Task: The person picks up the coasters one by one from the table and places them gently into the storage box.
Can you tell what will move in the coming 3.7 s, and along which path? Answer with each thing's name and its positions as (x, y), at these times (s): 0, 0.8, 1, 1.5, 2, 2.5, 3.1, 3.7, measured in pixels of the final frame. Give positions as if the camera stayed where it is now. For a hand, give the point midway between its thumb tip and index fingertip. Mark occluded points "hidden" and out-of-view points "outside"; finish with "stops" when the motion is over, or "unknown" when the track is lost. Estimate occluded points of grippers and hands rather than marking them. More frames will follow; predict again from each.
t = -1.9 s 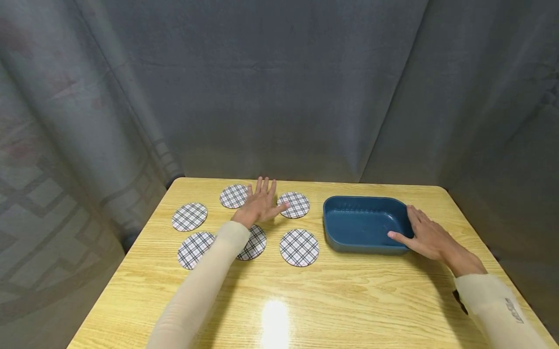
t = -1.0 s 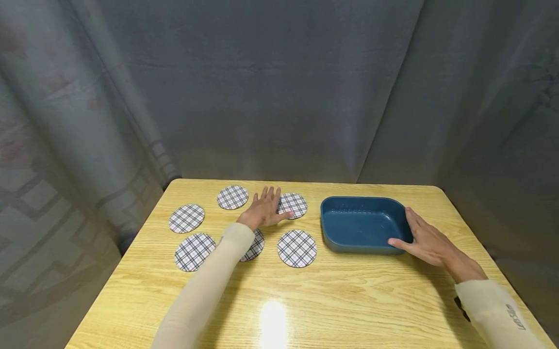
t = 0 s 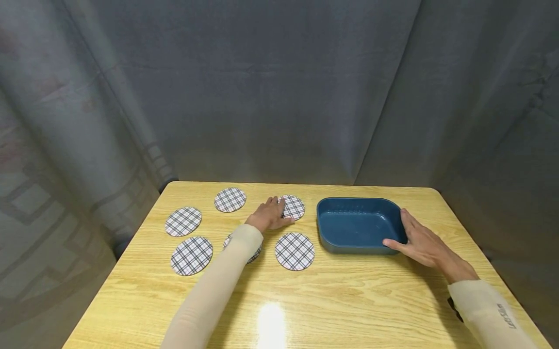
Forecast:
round plaid coaster: (289, 207) (289, 207) (289, 207) (291, 208) (293, 208) (294, 206) (297, 206) (307, 184)
left hand: (292, 210) (291, 209) (291, 208) (294, 209) (295, 212) (292, 204) (293, 192) (298, 175)

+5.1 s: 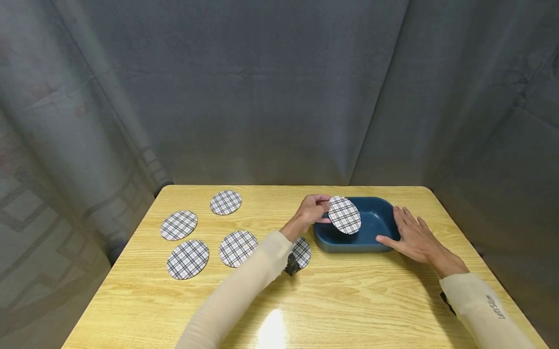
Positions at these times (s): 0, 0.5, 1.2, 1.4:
round plaid coaster: (344, 214) (348, 222) (340, 227) (340, 227)
left hand: (336, 203) (342, 210) (331, 201) (311, 193)

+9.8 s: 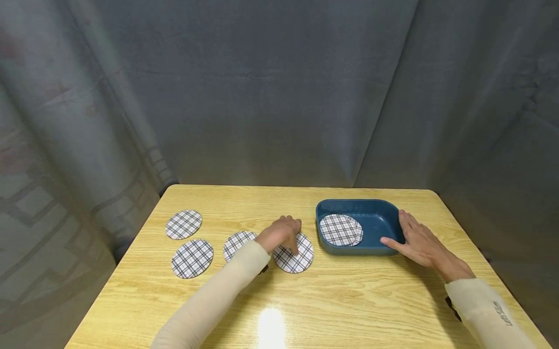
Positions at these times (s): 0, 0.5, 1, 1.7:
round plaid coaster: (293, 252) (293, 250) (293, 245) (299, 211)
left hand: (299, 247) (297, 236) (296, 230) (294, 199)

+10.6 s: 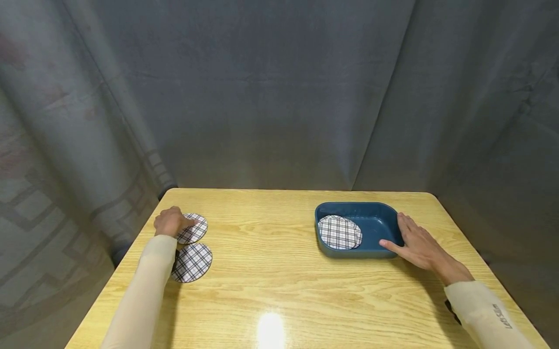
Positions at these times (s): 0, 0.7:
round plaid coaster: (191, 228) (224, 212)
left hand: (187, 224) (213, 204)

